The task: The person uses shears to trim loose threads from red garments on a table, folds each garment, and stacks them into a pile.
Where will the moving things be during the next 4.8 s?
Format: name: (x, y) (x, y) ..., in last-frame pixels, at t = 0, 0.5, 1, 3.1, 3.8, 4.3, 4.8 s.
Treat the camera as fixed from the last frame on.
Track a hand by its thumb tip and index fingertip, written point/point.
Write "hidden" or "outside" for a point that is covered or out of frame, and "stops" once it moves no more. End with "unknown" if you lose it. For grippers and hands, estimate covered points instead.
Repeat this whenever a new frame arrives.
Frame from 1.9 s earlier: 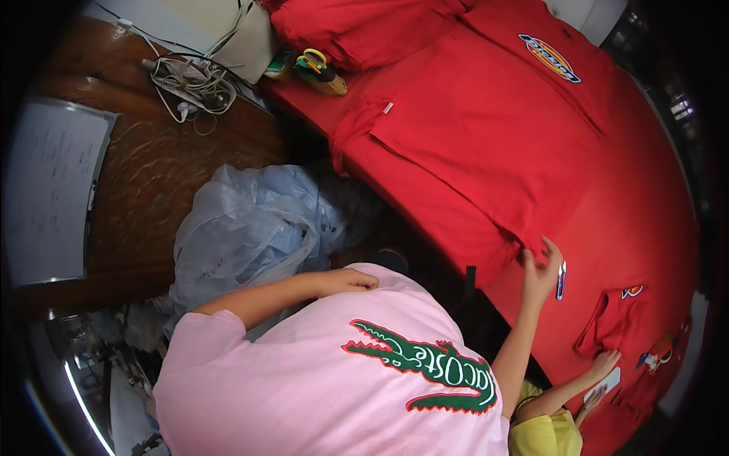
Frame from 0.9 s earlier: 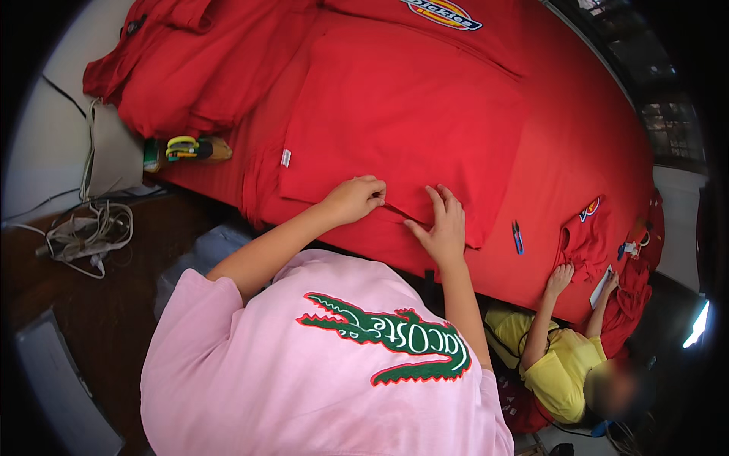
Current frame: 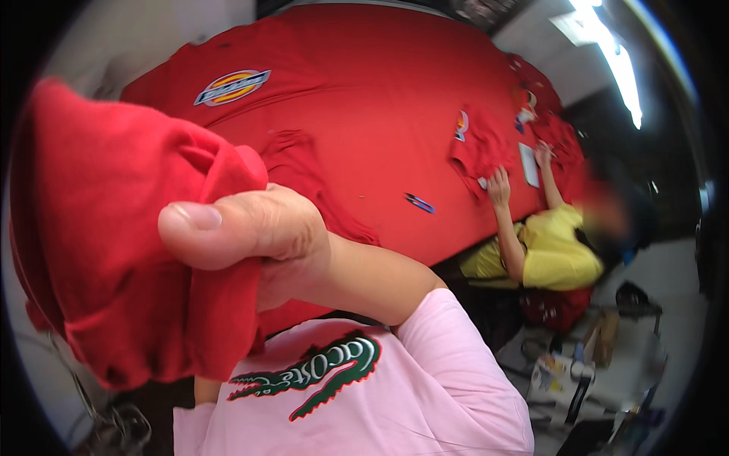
red Dickies tank top: (131, 228) (254, 260) (475, 312) (212, 369) (274, 232) (291, 234) (299, 237)
left hand: (245, 261)/(231, 236) (131, 197)/(181, 180) (350, 381)/(337, 362) unknown
right hand: (272, 171)/(172, 190) (317, 295)/(304, 290) (509, 288)/(497, 277) (591, 196)/(599, 187) (422, 271)/(422, 261) (426, 282)/(425, 282) (412, 268)/(414, 265)

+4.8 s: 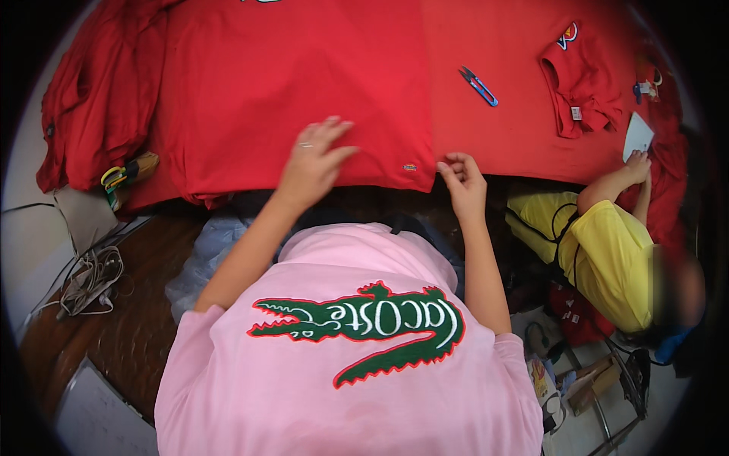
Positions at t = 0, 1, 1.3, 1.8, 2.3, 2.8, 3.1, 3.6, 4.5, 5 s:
red Dickies tank top: (305, 82) (285, 74) (283, 74) (279, 73) (278, 76) (271, 64) (244, 69) (208, 82) (320, 65) (275, 76)
blue thread snips: (480, 87) (434, 156) (423, 155) (419, 152) (419, 153) (455, 125) (348, 135) (340, 122) (470, 118) (469, 106)
left hand: (330, 161)/(348, 148) (394, 138)/(399, 141) (388, 136)/(395, 140) (384, 133)/(391, 139) (384, 133)/(394, 140) (317, 114)/(340, 110) (266, 124)/(290, 108) (257, 139)/(255, 129) (188, 135)/(193, 130) (172, 127)/(174, 128)
right hand: (444, 164)/(448, 161) (421, 161)/(430, 149) (416, 158)/(427, 146) (405, 157)/(417, 146) (404, 160)/(415, 147) (431, 137)/(437, 113) (330, 140)/(330, 118) (317, 117)/(315, 107) (451, 108)/(459, 105) (449, 94)/(449, 95)

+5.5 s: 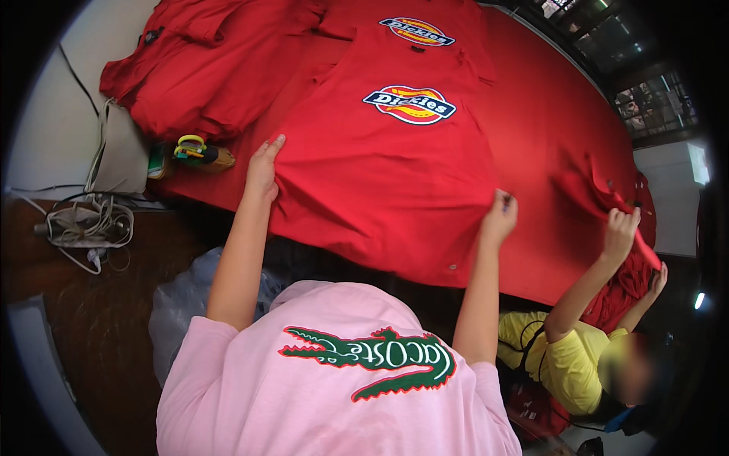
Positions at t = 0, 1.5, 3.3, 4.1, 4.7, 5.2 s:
red Dickies tank top: (393, 171) (360, 181) (396, 193) (397, 192) (388, 191) (382, 183)
blue thread snips: (506, 203) (387, 109) hidden (496, 216) (497, 208) (498, 198)
left hand: (279, 140)/(280, 137) (291, 218)/(285, 213) (420, 156)/(409, 156) (421, 104)/(420, 112) (345, 111)/(339, 114) (340, 106)/(328, 111)
right hand: (497, 191)/(495, 196) (383, 90)/(391, 96) (459, 265)/(467, 267) (488, 214)/(496, 215) (481, 154)/(477, 155) (477, 159)/(461, 158)

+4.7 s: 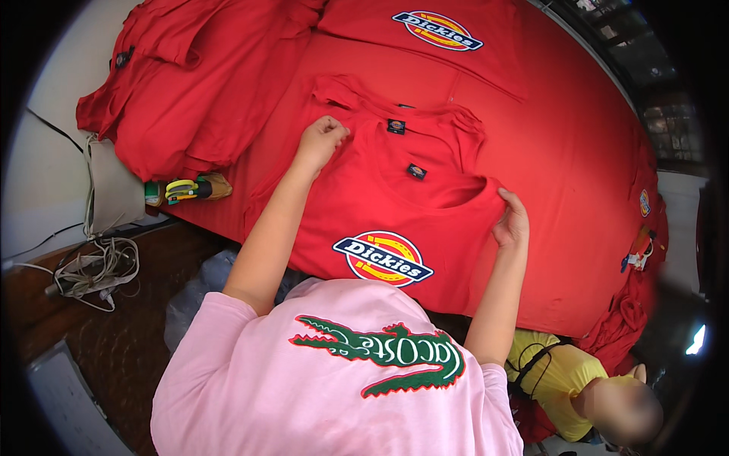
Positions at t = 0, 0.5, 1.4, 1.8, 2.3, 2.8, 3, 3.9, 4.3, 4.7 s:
red Dickies tank top: (393, 234) (387, 226) (385, 224) (389, 227) (388, 235) (368, 229) (366, 231) (385, 239) (390, 239) (388, 227)
blue thread snips: (507, 250) (508, 250) hidden hidden (501, 233) (499, 258) (499, 258) (503, 241) (504, 236) (494, 240)
left hand: (349, 131)/(343, 133) (344, 125)/(331, 129) (330, 124)/(328, 127) (333, 102)/(363, 117) (328, 99)/(347, 106) (405, 283)/(407, 265) (404, 294)/(414, 270) (327, 166)/(335, 154) (403, 182)/(410, 175) (453, 182)/(437, 172)
right hand: (499, 189)/(494, 187) (493, 199)/(476, 195) (492, 184)/(473, 180) (509, 176)/(488, 167) (505, 169)/(485, 166) (417, 275)/(399, 252) (420, 287)/(401, 254) (495, 214)/(470, 209) (503, 241)/(512, 236) (495, 244)/(491, 239)

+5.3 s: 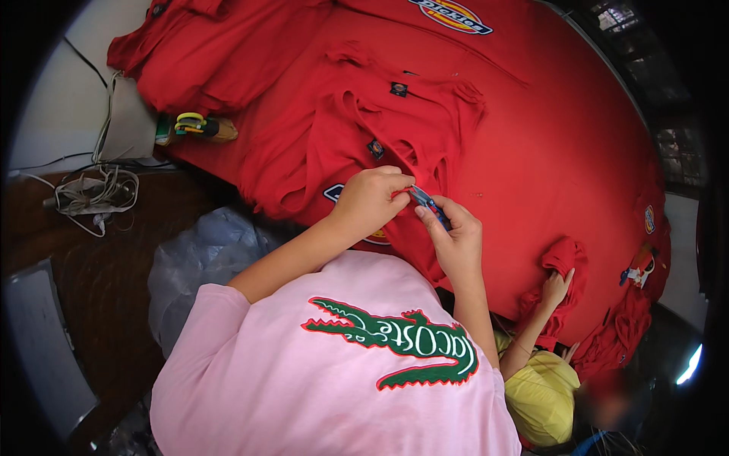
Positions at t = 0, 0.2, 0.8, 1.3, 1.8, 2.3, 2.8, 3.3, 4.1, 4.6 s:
red Dickies tank top: (370, 188) (361, 187) (355, 189) (357, 185) (357, 186) (370, 195) (372, 197) (375, 202) (384, 153) (380, 149)
blue thread snips: (428, 205) (424, 207) (439, 208) (425, 213) (440, 209) (508, 225) (499, 235) stops
left hand: (403, 195)/(407, 181) (403, 198)/(406, 182) (405, 197)/(410, 183) (400, 194)/(411, 181) (410, 190)/(416, 171) (320, 151)/(321, 136) (273, 184)/(269, 177) (271, 178)/(275, 170) (293, 98)/(300, 103) (293, 101)/(305, 108)
right hand: (421, 211)/(431, 202) (416, 211)/(426, 202) (428, 208)/(436, 203) (416, 215)/(427, 212) (431, 207)/(436, 204) (503, 220)/(512, 222) (450, 277)/(455, 279) (479, 274)/(474, 277) (503, 196)/(499, 199) (517, 211)/(506, 200)

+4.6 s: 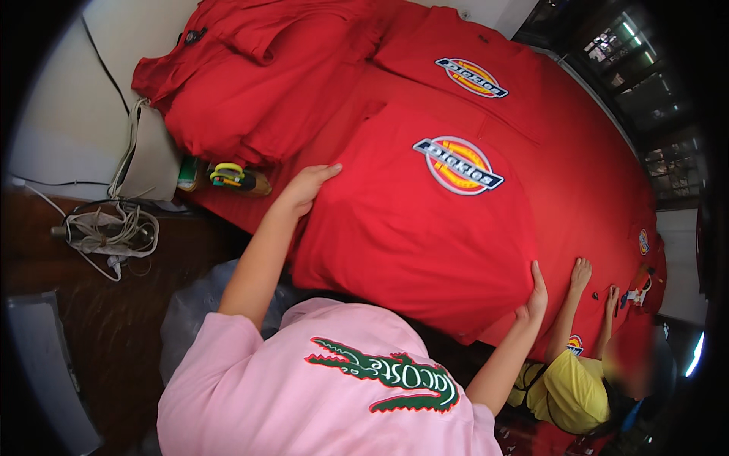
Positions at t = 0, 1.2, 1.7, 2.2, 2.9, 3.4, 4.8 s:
red Dickies tank top: (421, 217) (473, 52) (465, 85) stops
red tank top: hidden (413, 232) (413, 232) (407, 247) (403, 259) (407, 244) (424, 248)
left hand: (339, 165)/(347, 171) (376, 38)/(372, 33) (376, 80)/(375, 73) (378, 200)/(372, 202) (341, 198)/(343, 199) (378, 163)/(373, 162) (452, 233)/(451, 234)
right hand: (537, 264)/(526, 254) (552, 119)/(556, 123) (522, 163)/(527, 155) (470, 247)/(473, 239) (486, 257)/(482, 257) (480, 273)/(484, 280) (514, 289)/(521, 288)

